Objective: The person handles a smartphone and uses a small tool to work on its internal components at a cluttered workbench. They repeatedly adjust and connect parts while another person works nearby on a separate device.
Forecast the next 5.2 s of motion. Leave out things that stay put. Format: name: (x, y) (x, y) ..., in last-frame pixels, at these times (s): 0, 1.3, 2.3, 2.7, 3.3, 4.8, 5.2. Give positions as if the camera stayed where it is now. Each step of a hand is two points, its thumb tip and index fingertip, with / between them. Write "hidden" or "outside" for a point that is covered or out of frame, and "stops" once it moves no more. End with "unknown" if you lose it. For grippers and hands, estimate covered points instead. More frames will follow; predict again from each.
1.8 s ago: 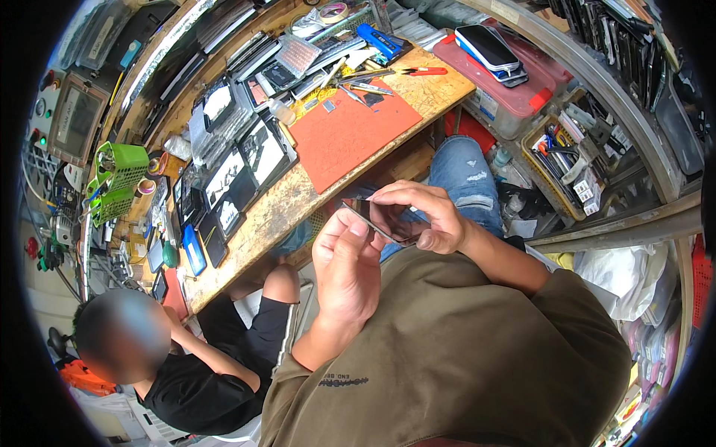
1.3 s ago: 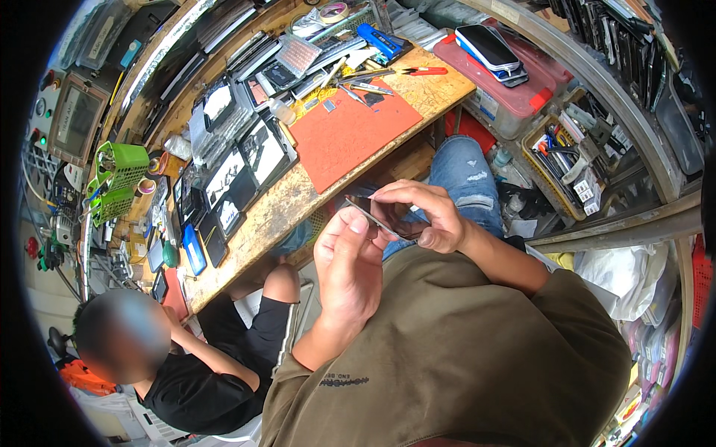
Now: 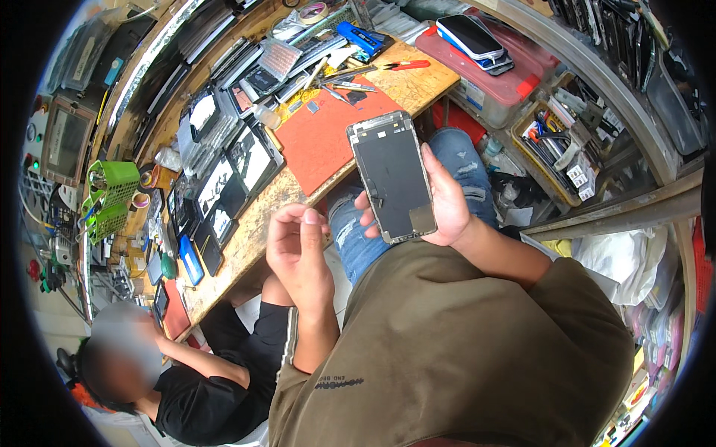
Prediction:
phone screen assembly: (393, 178) (388, 148) (336, 127) (350, 121) (157, 289) hidden hidden
left hand: (313, 212)/(312, 209) (393, 199)/(397, 197) (341, 155)/(343, 162) (350, 138)/(348, 131) (166, 269)/(168, 262) outside outside
right hand: (428, 143)/(366, 164) (421, 134)/(387, 153) (367, 125)/(362, 119) (385, 126)/(377, 120) (157, 258)/(167, 258) outside outside

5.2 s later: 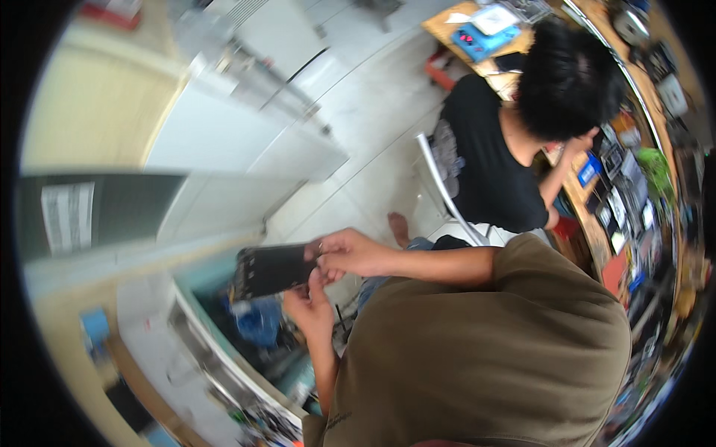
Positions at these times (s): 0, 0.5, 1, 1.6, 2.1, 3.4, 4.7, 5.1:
phone screen assembly: (276, 269) (317, 107) (435, 80) (488, 33) (490, 40) (482, 34) (486, 28) (488, 30)
left hand: (315, 272)/(305, 264) (324, 142)/(327, 132) (408, 93)/(414, 96) (433, 29)/(434, 31) (475, 43)/(481, 33) (467, 35)/(473, 31) (471, 44)/(492, 39) (474, 45)/(495, 39)
right hand: (318, 259)/(322, 268) (341, 136)/(343, 146) (428, 99)/(422, 108) (483, 49)/(481, 53) (488, 53)/(489, 56) (479, 44)/(483, 51) (456, 66)/(470, 76) (457, 68)/(471, 76)

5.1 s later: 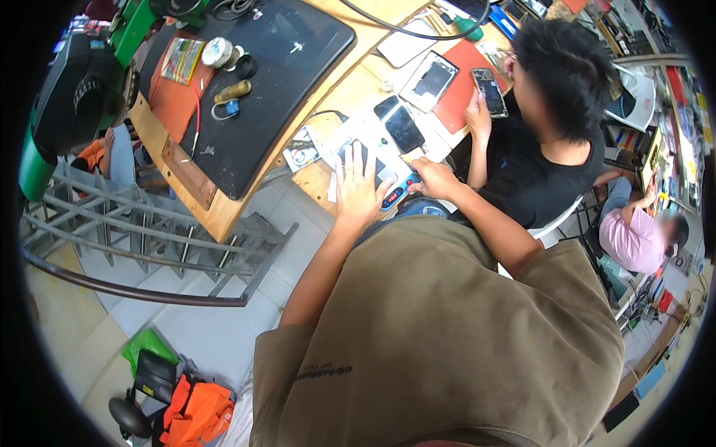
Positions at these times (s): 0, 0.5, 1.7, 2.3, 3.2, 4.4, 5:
left hand: (391, 180)/(369, 148) (384, 180)/(364, 147) (352, 182)/(336, 159) (357, 166)/(356, 160) (295, 201)/(302, 200) (300, 148)/(295, 149) (295, 163)/(290, 158)
right hand: (410, 189)/(414, 170) (408, 186)/(411, 171) (394, 182)/(394, 148) (379, 165)/(385, 158) (414, 145)/(420, 150) (435, 189)/(436, 188) (410, 157)/(410, 151)

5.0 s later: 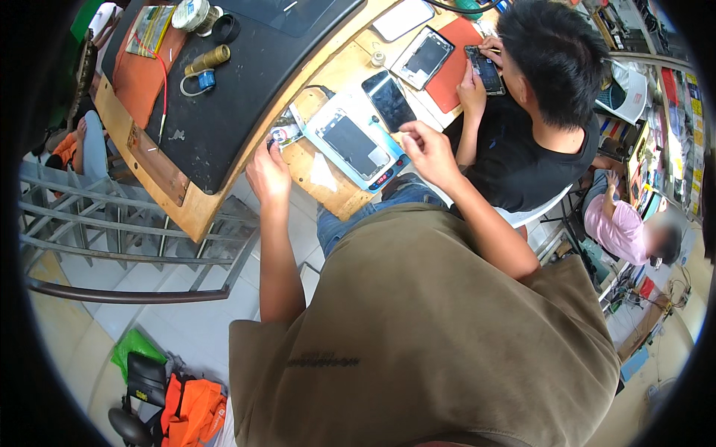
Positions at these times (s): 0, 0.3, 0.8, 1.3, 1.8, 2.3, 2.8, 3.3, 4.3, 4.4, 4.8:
small razor blade: (271, 142) (338, 146) (335, 135) (353, 130) (348, 121) (344, 117) (340, 120) (331, 130) stops
left hand: (275, 143)/(270, 138) (336, 143)/(341, 145) (327, 134)/(329, 132) (341, 133)/(341, 130) (342, 136)/(341, 125) (340, 136)/(339, 127) (336, 139)/(334, 128) (329, 145)/(327, 139) stops
right hand: (403, 136)/(402, 130) (348, 148)/(347, 147) (368, 90)/(372, 94) (356, 124)/(361, 131) (351, 116)/(357, 121) (349, 118)/(355, 118) (344, 122)/(351, 119) (336, 129)/(343, 127) (337, 131)/(339, 131) stops

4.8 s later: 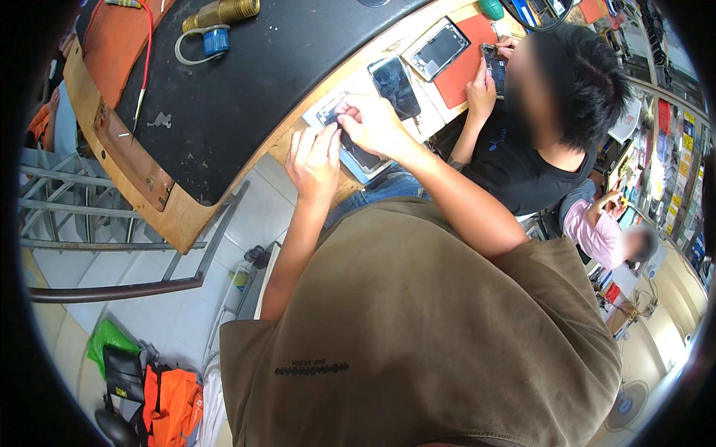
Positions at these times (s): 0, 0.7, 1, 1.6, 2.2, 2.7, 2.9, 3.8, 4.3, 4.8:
small razor blade: (332, 117) (327, 111) (326, 115) (328, 121) (336, 132) (350, 147) (349, 148) (316, 169) (299, 180) (287, 219)
small clear dropper bottle: (391, 42) (391, 42) (391, 42) (391, 42) (391, 42) (391, 42) (391, 42) (391, 42) (398, 88) (403, 206)
left hand: (332, 133)/(329, 125) (321, 114)/(322, 110) (319, 117)/(319, 112) (323, 124)/(323, 120) (331, 134)/(329, 129) (345, 148)/(346, 140) (346, 147)/(346, 141) (343, 148)/(342, 141) (296, 185)/(294, 175) (283, 215)/(286, 215)
right hand: (344, 116)/(344, 112) (335, 118)/(336, 112) (334, 123)/(333, 114) (338, 126)/(336, 122) (344, 131)/(342, 128) (359, 150)/(359, 145) (358, 150)/(358, 146) (377, 126)/(382, 114) (392, 103)/(398, 64) (382, 200)/(389, 205)

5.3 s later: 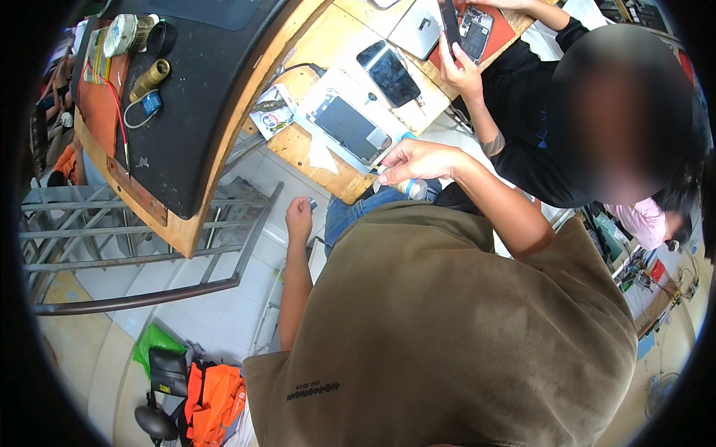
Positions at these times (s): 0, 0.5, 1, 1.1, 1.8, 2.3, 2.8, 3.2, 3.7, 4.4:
small razor blade: (312, 205) (309, 212) (310, 208) (310, 209) (302, 201) (306, 204) (307, 205) (309, 205) (307, 199) (329, 117)
small clear dropper bottle: (407, 186) (398, 182) (377, 203) (373, 198) (389, 190) (388, 176) (370, 160) (363, 150) (374, 136) (349, 23)
left hand: (306, 201)/(309, 201) (304, 207)/(307, 209) (305, 203)/(307, 204) (304, 204)/(306, 206) (297, 197)/(299, 199) (301, 200)/(303, 201) (302, 201)/(304, 201) (304, 201)/(306, 202) (301, 195)/(303, 194) (322, 112)/(319, 112)
right hand: (380, 181)/(387, 185) (369, 177)/(381, 180) (369, 182)/(372, 187) (367, 177)/(371, 184) (371, 173)/(381, 179) (367, 160)/(386, 170) (347, 147)/(363, 151) (338, 139)/(356, 141) (346, 119)/(359, 106) (361, 96)/(366, 97)

